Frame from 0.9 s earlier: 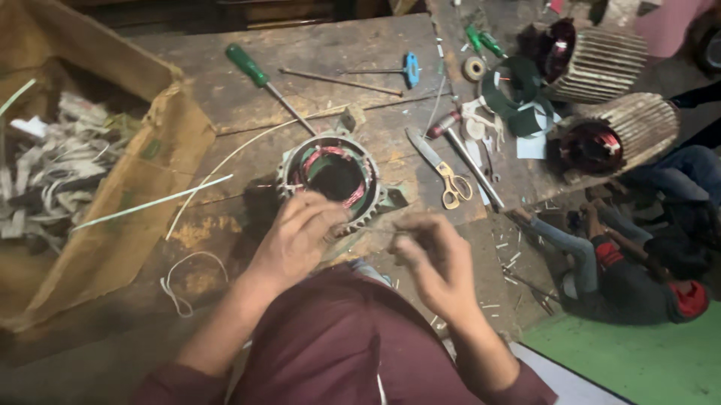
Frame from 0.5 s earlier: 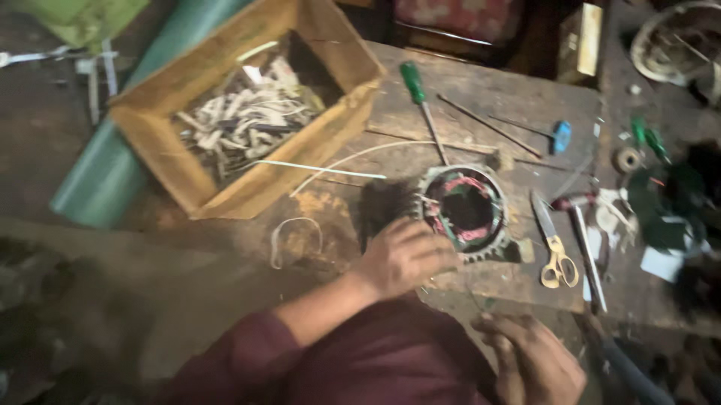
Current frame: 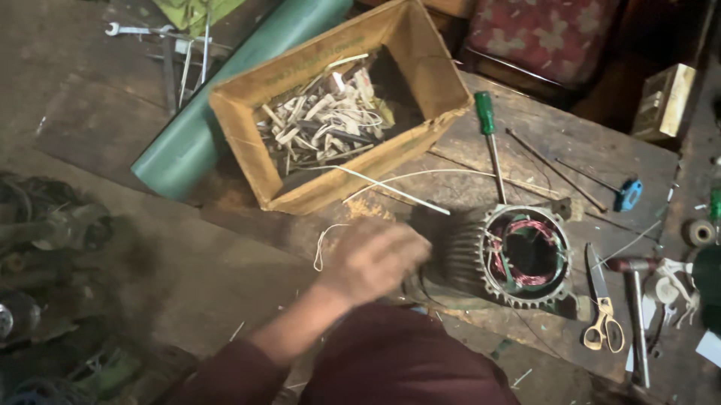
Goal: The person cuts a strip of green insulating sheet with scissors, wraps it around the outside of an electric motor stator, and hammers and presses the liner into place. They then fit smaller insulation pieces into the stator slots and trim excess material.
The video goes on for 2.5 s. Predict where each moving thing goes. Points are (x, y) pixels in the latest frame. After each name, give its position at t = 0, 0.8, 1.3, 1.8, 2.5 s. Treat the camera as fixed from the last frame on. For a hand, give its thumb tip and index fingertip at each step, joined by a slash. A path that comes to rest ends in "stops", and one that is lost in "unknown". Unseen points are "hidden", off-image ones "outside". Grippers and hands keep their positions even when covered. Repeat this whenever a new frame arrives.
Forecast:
cardboard box of insulation scraps: (338, 107) (365, 148) (359, 151) (349, 140) (363, 136)
thin white insulating sleeve: (385, 187) (385, 187) (385, 187) (394, 246) outside
left hand: (410, 253)/(418, 240) (341, 255)/(344, 231) (337, 254)/(343, 230) (342, 244)/(340, 222) (395, 254)/(399, 242)
right hand: (596, 374)/(590, 359) (624, 379)/(638, 354) (438, 307)/(436, 274) (412, 261)/(418, 237) outside

